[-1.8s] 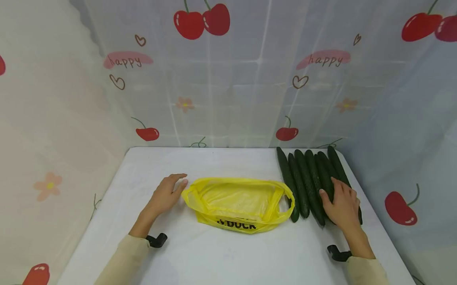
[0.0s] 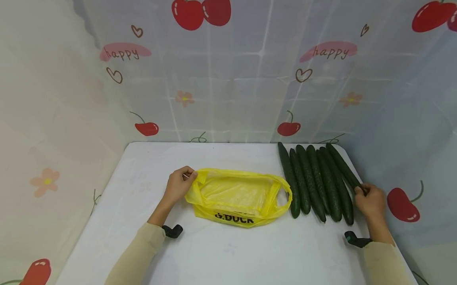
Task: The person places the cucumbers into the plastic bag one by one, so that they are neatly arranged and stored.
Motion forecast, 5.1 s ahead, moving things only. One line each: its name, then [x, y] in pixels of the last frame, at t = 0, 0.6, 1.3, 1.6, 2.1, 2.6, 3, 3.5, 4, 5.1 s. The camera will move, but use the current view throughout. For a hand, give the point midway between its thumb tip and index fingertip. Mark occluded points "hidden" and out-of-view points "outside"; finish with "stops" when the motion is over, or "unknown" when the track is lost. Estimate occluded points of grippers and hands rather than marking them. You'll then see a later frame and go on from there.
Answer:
yellow plastic bag: [237, 197] [237, 197] [237, 196] [237, 196] [237, 196] [237, 196] [237, 196] [236, 195] [232, 191] [232, 189]
long slender cucumber: [346, 170] [352, 170] [328, 169] [315, 170] [295, 174] [270, 178] [254, 182] [242, 183] [238, 180] [238, 178]
right hand: [363, 187] [371, 190] [353, 184] [341, 184] [322, 184] [298, 184] [281, 184] [266, 183] [261, 180] [262, 178]

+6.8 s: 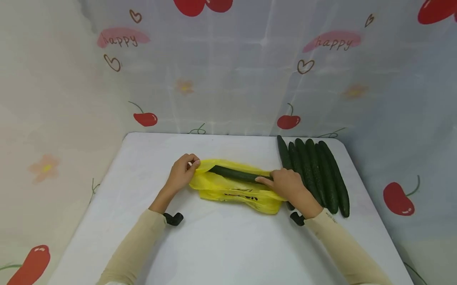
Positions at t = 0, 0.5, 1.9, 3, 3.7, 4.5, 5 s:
left hand: [201, 164] [203, 164] [206, 194] [211, 193] [208, 174] [199, 168] [193, 175]
right hand: [267, 185] [278, 186] [283, 183] [278, 184] [317, 165] [341, 172] [345, 173]

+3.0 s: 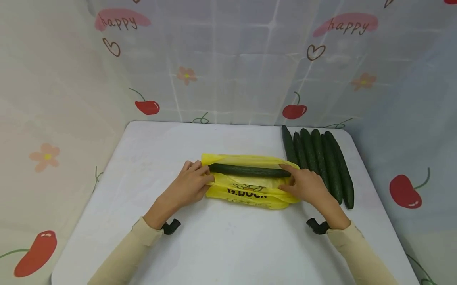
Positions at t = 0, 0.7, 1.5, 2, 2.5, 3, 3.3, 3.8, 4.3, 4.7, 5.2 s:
yellow plastic bag: [249, 182] [248, 179] [244, 180] [243, 180] [244, 180] [243, 180] [243, 179] [242, 180] [243, 180] [242, 180] [239, 179]
thick dark green cucumber: [343, 168] [343, 168] [341, 166] [343, 164] [348, 162] [338, 157] [326, 155] [306, 155] [284, 166] [266, 172] [240, 171]
left hand: [214, 185] [211, 166] [202, 160] [196, 167] [197, 164] [198, 165] stops
right hand: [282, 176] [324, 158] [348, 165] [352, 166] [357, 166] [351, 167] [342, 167] [324, 167] [301, 174] [284, 176] [262, 175]

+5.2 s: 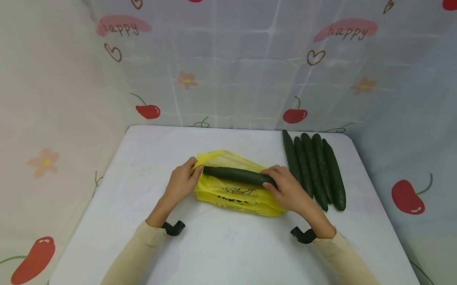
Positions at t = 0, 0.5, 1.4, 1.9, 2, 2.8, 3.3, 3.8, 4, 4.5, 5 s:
thick dark green cucumber: [242, 176] [232, 175] [230, 184] [231, 183] [232, 183] [236, 181] stops
left hand: [202, 170] [201, 170] [199, 170] [200, 179] [201, 177] [196, 191] [195, 187] [197, 180] stops
right hand: [264, 179] [246, 177] [239, 188] [240, 185] [241, 185] [322, 161] [342, 166] stops

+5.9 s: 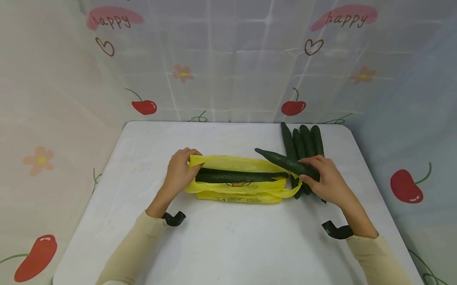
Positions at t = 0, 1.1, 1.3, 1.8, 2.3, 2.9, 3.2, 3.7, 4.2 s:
tapered dark green cucumber: [288, 164] [225, 174] [223, 176] [222, 175] [222, 169] [226, 169] [235, 169] stops
left hand: [204, 160] [201, 156] [201, 156] [200, 158] [200, 158] [192, 176] [194, 186] stops
right hand: [302, 171] [237, 175] [233, 176] [231, 172] [232, 168] [240, 169] [257, 166] [313, 153] [326, 157]

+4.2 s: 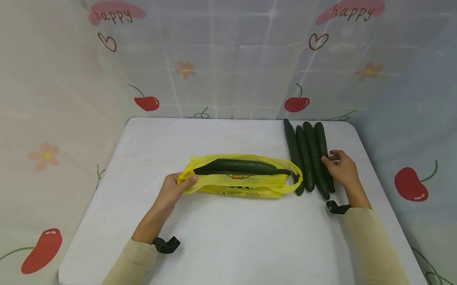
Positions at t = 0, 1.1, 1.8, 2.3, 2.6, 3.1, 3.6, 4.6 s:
dark green cucumber: [324, 156] [330, 148] [326, 144] [301, 153] [285, 163] [255, 169] [234, 168] [235, 184]
right hand: [330, 154] [340, 154] [340, 154] [317, 161] [302, 168] [276, 171] [245, 167] [240, 188]

